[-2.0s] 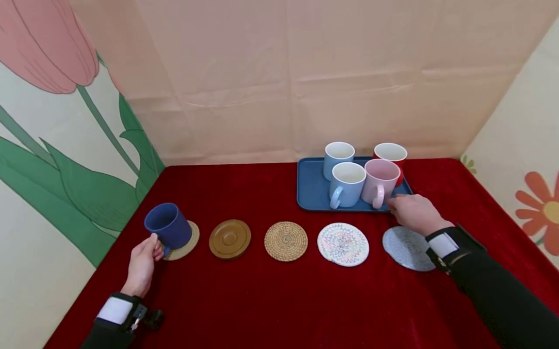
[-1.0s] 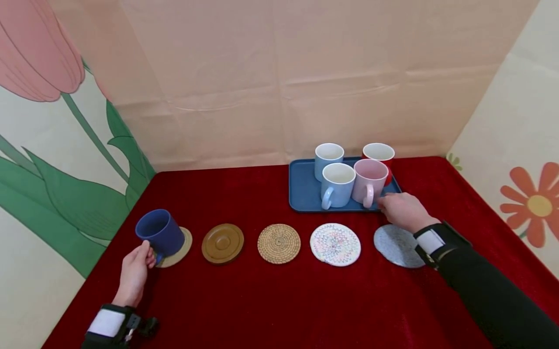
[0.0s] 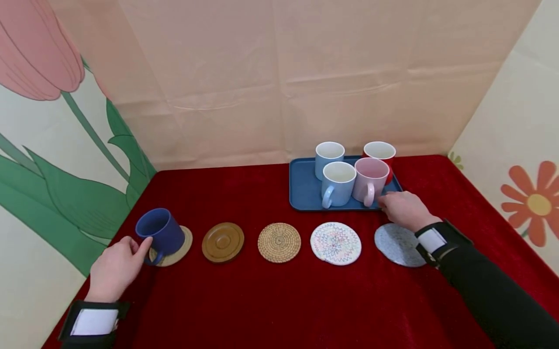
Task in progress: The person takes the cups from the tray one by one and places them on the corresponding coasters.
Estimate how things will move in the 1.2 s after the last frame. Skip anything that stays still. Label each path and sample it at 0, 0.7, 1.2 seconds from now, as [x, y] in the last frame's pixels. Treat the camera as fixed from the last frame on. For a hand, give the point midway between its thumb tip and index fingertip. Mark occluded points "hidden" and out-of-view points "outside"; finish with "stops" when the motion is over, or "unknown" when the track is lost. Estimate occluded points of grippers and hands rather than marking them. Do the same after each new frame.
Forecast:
left hand: [161, 248] [282, 216] [329, 186]

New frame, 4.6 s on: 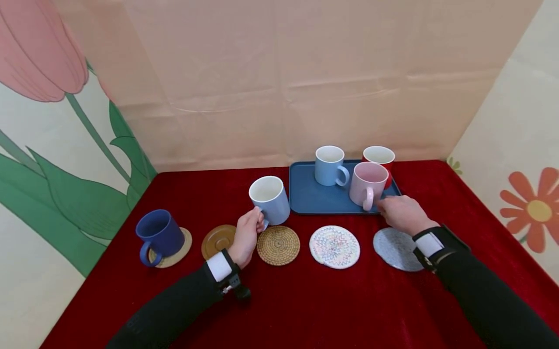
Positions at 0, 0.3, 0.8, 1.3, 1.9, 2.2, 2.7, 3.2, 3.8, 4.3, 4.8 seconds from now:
light blue mug: hidden [250, 207] [225, 219] [217, 228] stops

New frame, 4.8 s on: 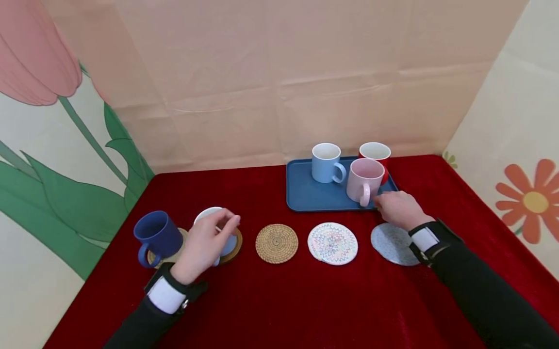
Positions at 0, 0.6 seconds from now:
left hand: [254, 222] [340, 188]

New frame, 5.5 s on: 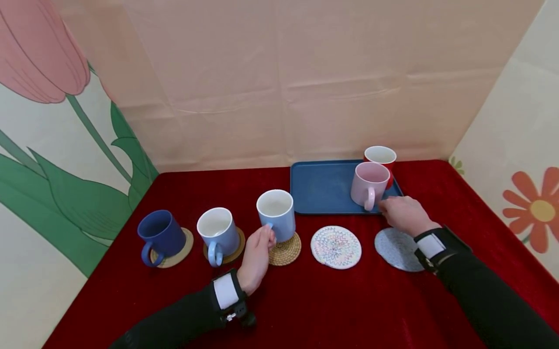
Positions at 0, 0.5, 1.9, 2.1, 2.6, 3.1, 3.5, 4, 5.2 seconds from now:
light blue mug: [277, 215] [274, 223] [276, 228] stops
left hand: [286, 233] [285, 242] [295, 256] [298, 256] [302, 257] [301, 258] [288, 256] [311, 237] [343, 222]

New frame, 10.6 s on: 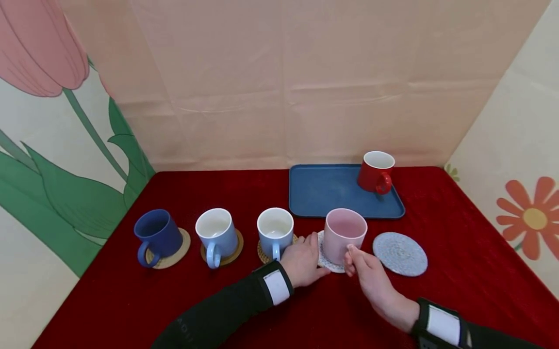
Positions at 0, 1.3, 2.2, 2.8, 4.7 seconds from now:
right hand: [362, 255] [352, 260] [350, 258] [362, 253] [403, 175]

